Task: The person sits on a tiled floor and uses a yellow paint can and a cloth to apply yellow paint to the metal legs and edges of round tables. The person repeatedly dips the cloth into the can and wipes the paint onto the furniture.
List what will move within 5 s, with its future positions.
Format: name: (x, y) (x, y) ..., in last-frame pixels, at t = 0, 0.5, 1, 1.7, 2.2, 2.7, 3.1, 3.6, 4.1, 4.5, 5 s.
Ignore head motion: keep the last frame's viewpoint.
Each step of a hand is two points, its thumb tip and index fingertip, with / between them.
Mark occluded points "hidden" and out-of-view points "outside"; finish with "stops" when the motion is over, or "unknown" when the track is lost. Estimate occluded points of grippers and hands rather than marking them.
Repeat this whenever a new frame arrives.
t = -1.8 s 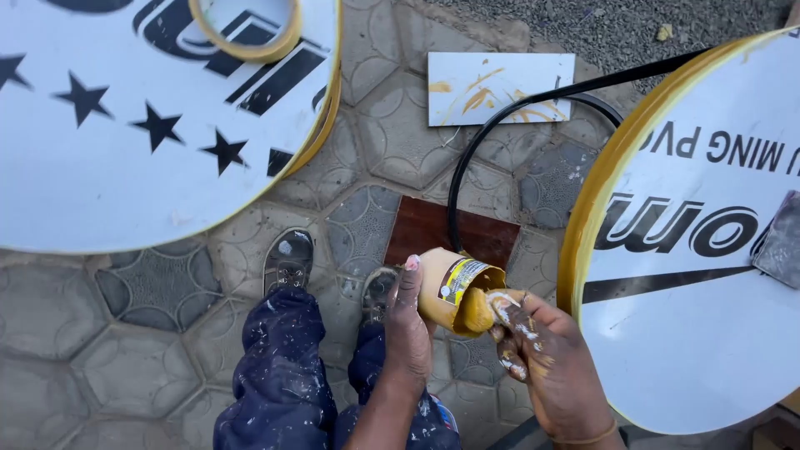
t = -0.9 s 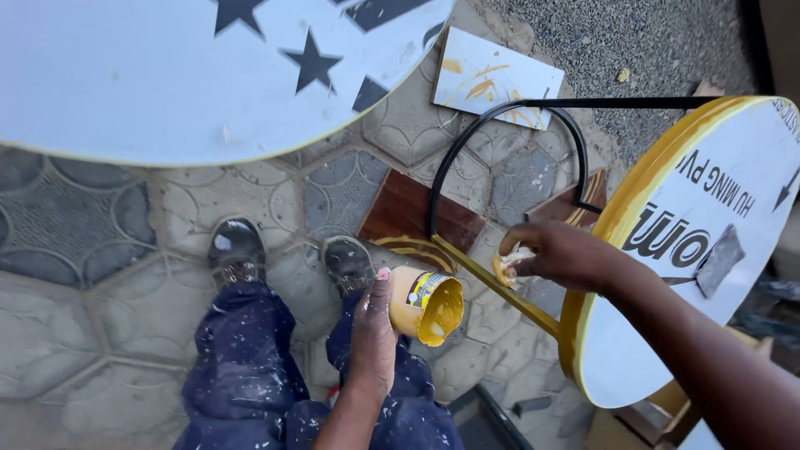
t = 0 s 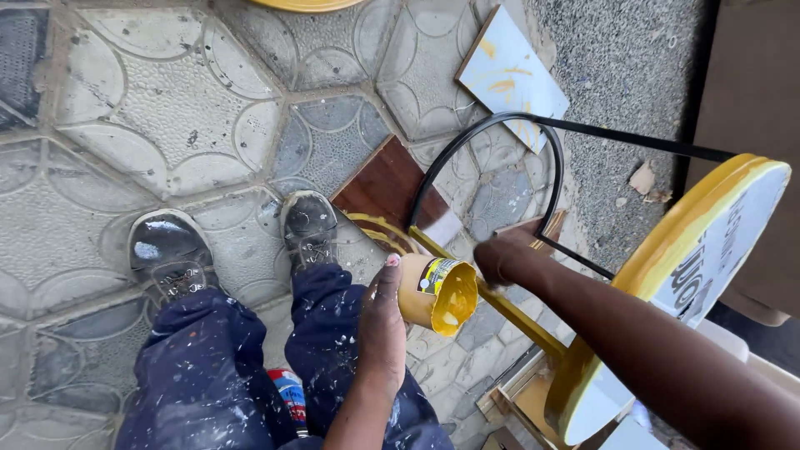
yellow paint can: (436, 294) (398, 290) (396, 265) (388, 265) (386, 266) (379, 261) (374, 256) (371, 251) (383, 254) (405, 254) (430, 279)
paint-soaked cloth wad: (488, 280) (475, 266) (469, 253) (422, 214) (400, 214) (488, 302) (481, 295) (472, 286) (466, 240) (536, 288) (557, 327)
left hand: (390, 260)/(413, 257) (356, 264)/(373, 261) (361, 246)/(377, 249) (359, 247)/(371, 250) (357, 248)/(369, 251) (346, 249)/(359, 246) (336, 247)/(352, 246) (332, 242)/(350, 239) (346, 241)/(363, 239) (365, 236)/(384, 234) (387, 255)/(407, 249)
right hand: (486, 287)/(492, 268) (472, 269)/(478, 264) (466, 262)/(475, 257) (421, 217)/(424, 215) (404, 220)/(391, 213) (496, 297)/(488, 298) (388, 228)/(396, 225) (472, 292)/(466, 290) (475, 239)/(458, 247) (535, 284)/(528, 295) (553, 340)/(557, 338)

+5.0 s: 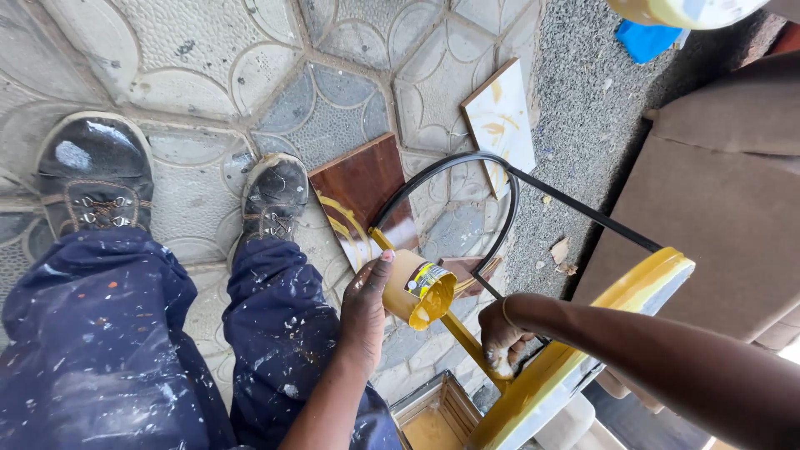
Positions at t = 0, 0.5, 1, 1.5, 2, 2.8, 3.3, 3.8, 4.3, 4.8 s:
yellow paint can: (419, 290) (396, 319) (465, 338) (502, 362) (616, 433) outside outside (664, 432) (625, 397) (587, 386)
paint-soaked cloth wad: (506, 364) (506, 339) (500, 357) (535, 378) outside outside outside outside (683, 352) (551, 319)
left hand: (386, 255)/(398, 255) (338, 269)/(365, 263) (421, 301)/(444, 285) (471, 322)/(477, 295) (619, 381)/(575, 332) outside/(624, 390) (740, 421)/(635, 365) (698, 388)/(623, 354) (645, 338)/(591, 335) (595, 328)/(547, 324)
right hand: (502, 376)/(504, 374) (498, 350)/(506, 327) (498, 372)/(492, 338) (535, 387)/(523, 353) outside/(618, 430) outside outside (706, 449)/outside (702, 358)/(674, 335) (555, 342)/(564, 332)

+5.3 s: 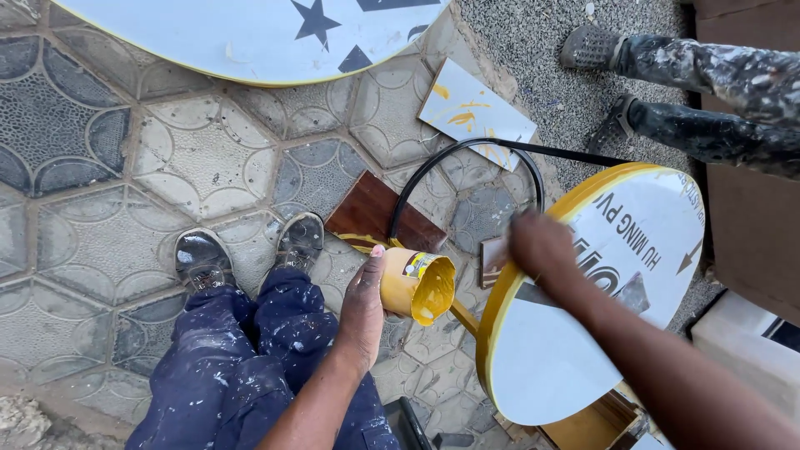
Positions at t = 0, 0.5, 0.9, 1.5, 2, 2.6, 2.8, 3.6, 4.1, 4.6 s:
yellow paint can: (418, 285) (408, 299) (395, 325) (423, 324) (431, 306) (448, 288) (456, 279) (488, 262) (508, 238) (535, 192)
paint-soaked cloth wad: (512, 225) (495, 249) (488, 283) (471, 373) (453, 313) (475, 299) (495, 297) (497, 295) (541, 281) (568, 226)
left hand: (375, 246)/(395, 253) (366, 261)/(387, 266) (350, 289)/(375, 282) (380, 284)/(411, 280) (397, 274)/(429, 272) (412, 250)/(440, 253) (418, 241)/(438, 245) (453, 222)/(471, 237) (476, 188)/(479, 202) (510, 130)/(520, 164)
right hand: (520, 243)/(522, 245) (501, 258)/(510, 256) (446, 352)/(453, 366) (463, 391)/(489, 351) (455, 328)/(459, 311) (472, 302)/(477, 285) (531, 289)/(503, 279) (515, 277)/(495, 277) (580, 258)/(537, 259) (573, 236)/(569, 221)

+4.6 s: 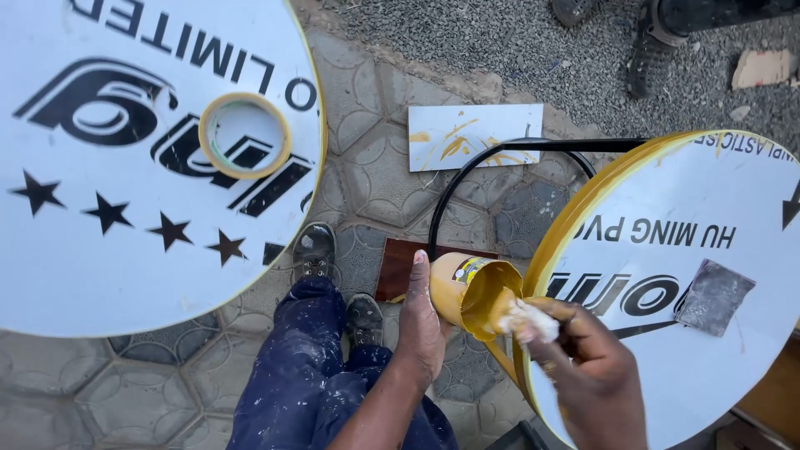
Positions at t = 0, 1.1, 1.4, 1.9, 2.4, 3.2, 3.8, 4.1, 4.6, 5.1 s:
yellow paint can: (475, 294) (455, 245) (462, 242) (462, 237) (465, 242) (473, 242) (466, 246) (468, 240) (462, 243) (433, 239)
paint-soaked cloth wad: (521, 318) (495, 269) (483, 275) (485, 275) (506, 293) (511, 272) (562, 247) (606, 208) (574, 225) (541, 222)
left hand: (416, 256)/(460, 259) (403, 199)/(445, 216) (412, 202)/(445, 213) (416, 196)/(446, 206) (419, 198)/(451, 214) (425, 199)/(460, 219) (419, 207)/(454, 224) (423, 201)/(453, 221) (415, 203)/(444, 223) (386, 202)/(414, 226)
right hand: (525, 333)/(526, 306) (541, 261)/(512, 257) (504, 271)/(489, 260) (507, 249)/(485, 255) (550, 262)/(515, 268) (538, 251)/(517, 262) (581, 257)/(577, 252) (636, 195)/(618, 209) (582, 221)/(563, 225) (533, 238)/(556, 235)

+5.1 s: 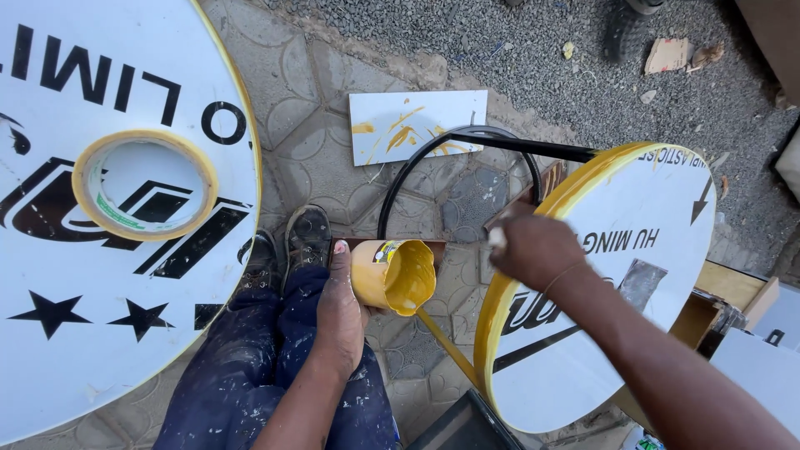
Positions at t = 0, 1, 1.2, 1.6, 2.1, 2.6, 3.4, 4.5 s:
yellow paint can: (394, 275) (392, 301) (387, 317) (391, 379) outside (429, 447) (428, 445) (417, 359)
paint-soaked cloth wad: (498, 239) (481, 250) (482, 291) (484, 383) outside outside outside (432, 385)
left hand: (340, 240)/(371, 258) (338, 265)/(369, 279) (332, 282)/(372, 292) (335, 375)/(374, 348) (387, 438)/(421, 416) (389, 426)/(413, 407) (393, 417)/(417, 411) (373, 327)/(394, 320)
right hand: (491, 257)/(512, 250) (487, 269)/(498, 261) (466, 329)/(470, 331) (464, 412)/(464, 413) outside outside outside/(440, 443) (455, 380)/(434, 366)

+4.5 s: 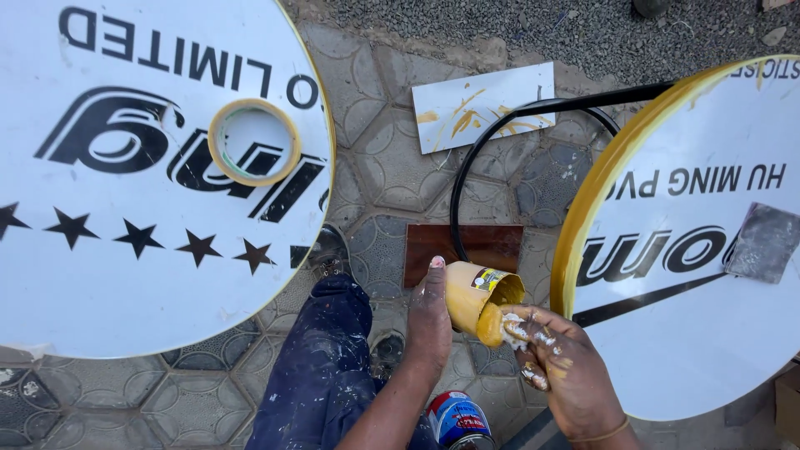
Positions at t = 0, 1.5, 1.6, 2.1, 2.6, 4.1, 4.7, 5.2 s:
yellow paint can: (481, 299) (490, 296) (494, 295) (477, 272) (450, 252) (434, 206) (427, 164) (502, 130)
paint-soaked cloth wad: (499, 326) (536, 315) (535, 320) (497, 293) (476, 283) (465, 256) (455, 206) (614, 79)
left hand: (433, 263)/(457, 267) (433, 268)/(463, 268) (434, 264)/(466, 267) (417, 239)/(448, 248) (389, 219)/(425, 227) (368, 165)/(417, 180) (366, 131)/(404, 150) (450, 88)/(481, 118)
right hand: (523, 320)/(500, 309) (548, 308)/(534, 299) (546, 308)/(535, 311) (513, 275)/(504, 279) (487, 266)/(481, 258) (484, 217)/(463, 236) (460, 174)/(444, 191) (604, 86)/(613, 91)

